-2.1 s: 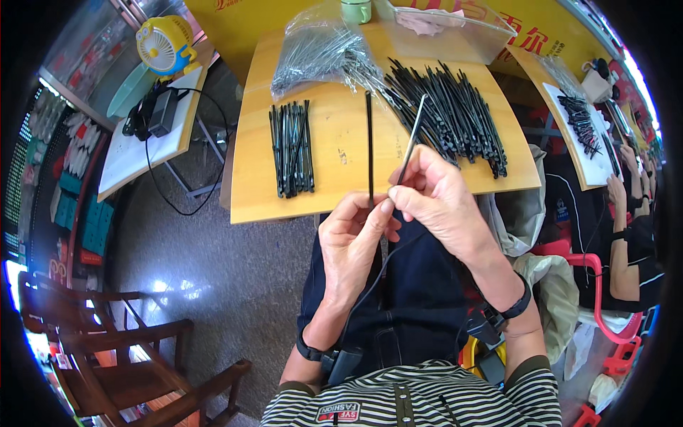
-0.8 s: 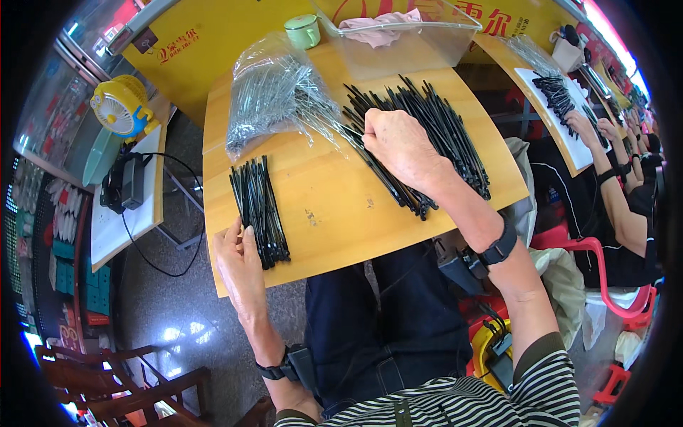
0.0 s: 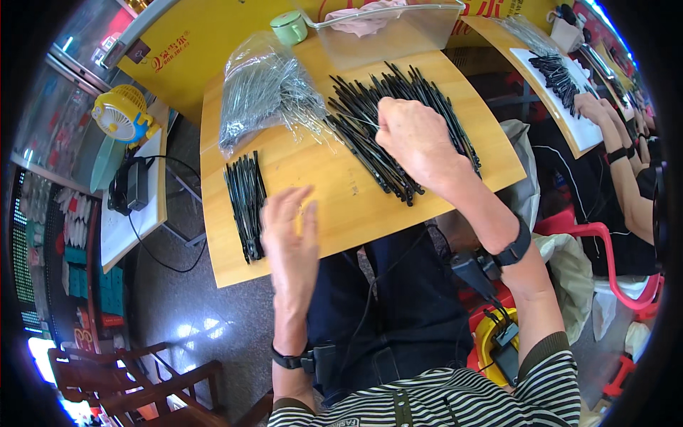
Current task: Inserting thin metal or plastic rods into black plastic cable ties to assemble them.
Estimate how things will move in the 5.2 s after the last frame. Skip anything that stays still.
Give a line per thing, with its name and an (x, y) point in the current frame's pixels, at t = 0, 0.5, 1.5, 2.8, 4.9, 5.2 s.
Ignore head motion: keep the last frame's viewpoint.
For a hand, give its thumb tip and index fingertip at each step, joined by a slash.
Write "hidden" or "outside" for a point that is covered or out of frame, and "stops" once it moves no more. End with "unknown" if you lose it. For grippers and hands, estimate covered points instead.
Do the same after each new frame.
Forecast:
black hinged plastic rib: hidden hidden (349, 162) (319, 251) (314, 258) (315, 255)
thin silver metal rod: (363, 122) (392, 103) (368, 178) (356, 224) (349, 235) (353, 228)
left hand: (310, 205)/(305, 190) (410, 185)/(381, 153) (368, 211)/(363, 192) (349, 301)/(346, 263) (347, 307)/(348, 269) (344, 304)/(346, 271)
right hand: (388, 127)/(393, 125) (441, 159)/(445, 161) (383, 169)/(377, 158) (365, 249)/(360, 253) (356, 252)/(358, 261) (358, 248)/(360, 254)

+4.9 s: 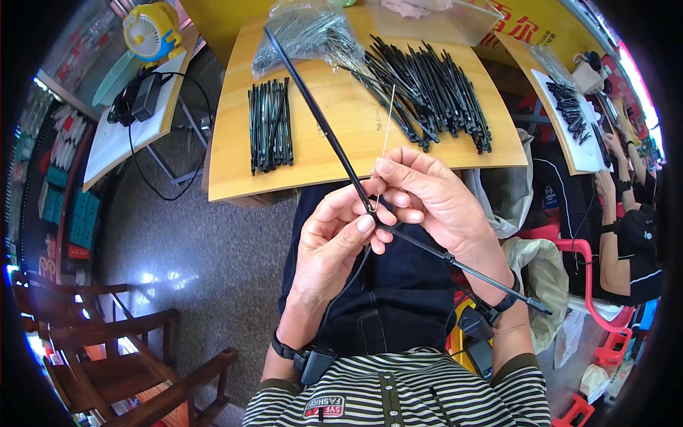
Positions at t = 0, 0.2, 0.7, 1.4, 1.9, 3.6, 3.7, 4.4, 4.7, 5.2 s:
black hinged plastic rib: (344, 162) (345, 159) (337, 155) (353, 161) (384, 154) (376, 147) (375, 147) (287, 114) (263, 114) hidden
thin silver metal rod: (385, 144) (391, 139) (419, 141) (421, 136) (427, 135) (404, 133) (402, 133) (287, 112) hidden hidden
black hinged plastic rib: hidden hidden hidden hidden hidden hidden hidden hidden (382, 88) (417, 70)
left hand: (365, 221)/(373, 183) (363, 217)/(370, 184) (351, 195)/(359, 186) (367, 205)/(368, 205) (378, 200)/(377, 196) (374, 186)/(377, 184) (374, 185)/(376, 183) (285, 136)/(283, 137) (268, 126)/(260, 128) (276, 123)/(263, 119)
right hand: (389, 161)/(387, 174) (392, 158)/(389, 168) (406, 162)/(401, 164) (420, 156)/(402, 153) (423, 152)/(405, 145) (387, 167)/(390, 161) (385, 167)/(388, 161) (399, 116)/(402, 106) (411, 106)/(411, 94) (427, 90)/(436, 92)

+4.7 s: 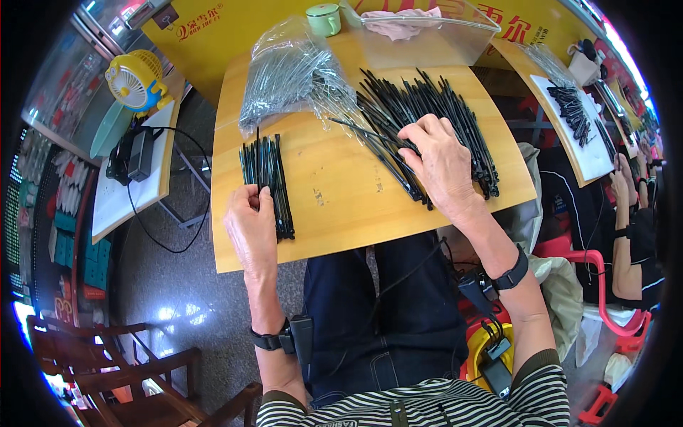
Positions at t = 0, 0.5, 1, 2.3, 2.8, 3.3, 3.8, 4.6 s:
black hinged plastic rib: (379, 137) (414, 112) (467, 100) (362, 191) (366, 188) (369, 190) (361, 202) (391, 218)
thin silver metal rod: hidden hidden hidden hidden (350, 115) (352, 120) (389, 155) (447, 201)
left hand: (265, 190)/(258, 191) (272, 189)/(259, 183) (304, 198)/(301, 193) (380, 223)/(387, 215) (385, 223)/(393, 216) (385, 222)/(395, 214) (380, 235)/(388, 223) (419, 278)/(408, 231)
right hand: (411, 152)/(410, 140) (427, 134)/(436, 134) (460, 116)/(461, 126) (381, 129)/(380, 126) (371, 130)/(373, 124) (378, 141)/(382, 133) (422, 185)/(423, 182) (448, 231)/(439, 228)

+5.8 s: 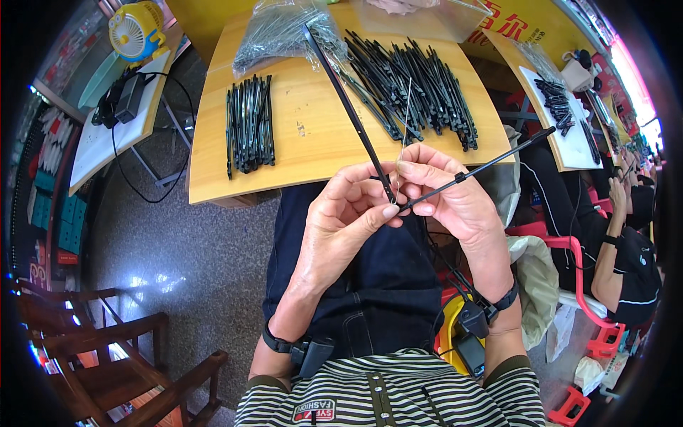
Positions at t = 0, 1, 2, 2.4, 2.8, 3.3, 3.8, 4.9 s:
black hinged plastic rib: (367, 146) (353, 147) (358, 144) (358, 140) (356, 145) (359, 144) (360, 143) (339, 146)
left hand: (393, 207)/(387, 164) (388, 205)/(381, 173) (388, 202)/(384, 177) (388, 201)/(384, 178) (386, 202)/(382, 171) (385, 201)/(382, 172) (385, 204)/(383, 180) (371, 195)/(364, 174)

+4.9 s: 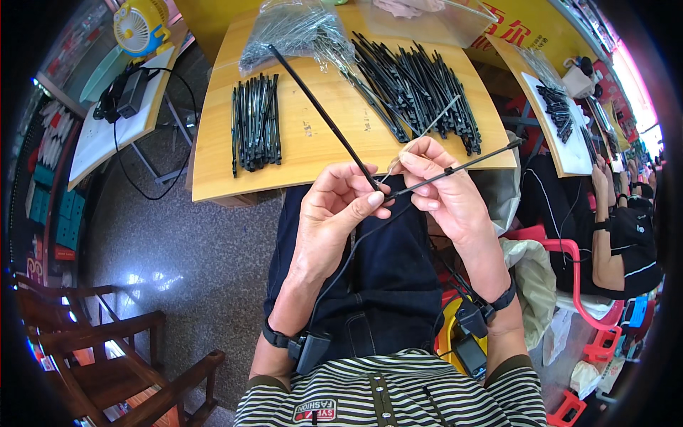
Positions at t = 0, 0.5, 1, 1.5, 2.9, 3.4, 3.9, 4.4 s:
black hinged plastic rib: (347, 146) (355, 148) (342, 175) (369, 152) (383, 142) (378, 140) (313, 119) (241, 107)
thin silver metal rod: (420, 138) (427, 143) (429, 136) (434, 146) (424, 131) (414, 131) (325, 115) hidden
left hand: (377, 196)/(371, 175) (377, 196)/(373, 181) (379, 190)/(379, 176) (380, 188)/(392, 183) (389, 178)/(387, 173) (384, 179)/(384, 175) (320, 141)/(316, 146) (251, 118)/(241, 126)
right hand: (411, 155)/(411, 157) (428, 151)/(419, 154) (430, 149)/(420, 155) (450, 132)/(435, 143) (410, 162)/(407, 152) (393, 165)/(403, 165) (397, 138)/(403, 133) (406, 129)/(414, 124)

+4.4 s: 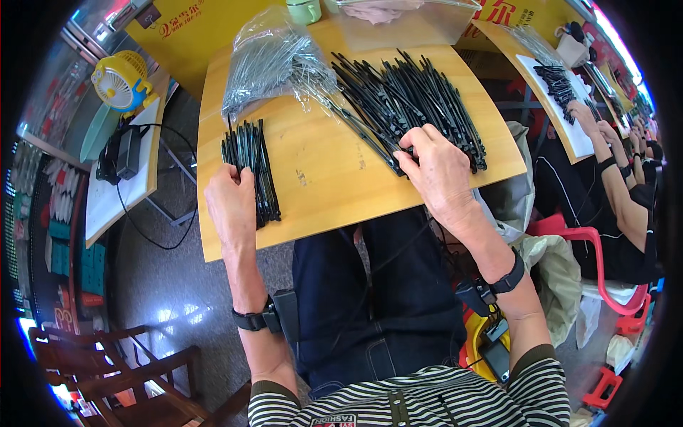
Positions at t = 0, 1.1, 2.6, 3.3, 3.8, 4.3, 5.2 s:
black hinged plastic rib: (390, 144) (438, 160) (357, 190) (355, 190) (351, 199) (366, 200) (365, 195)
thin silver metal rod: hidden hidden (332, 99) (335, 112) (356, 141) (417, 183) (412, 183)
left hand: (246, 170)/(239, 178) (379, 204)/(387, 203) (363, 215)/(378, 207) (362, 215)/(377, 208) (359, 225)/(372, 214) (392, 246)/(390, 212) (402, 262)/(387, 215)
right hand: (405, 155)/(412, 149) (446, 164)/(444, 167) (355, 114)/(355, 103) (352, 136)/(356, 121) (371, 168)/(372, 169) (419, 202)/(421, 205) (413, 220)/(410, 222)

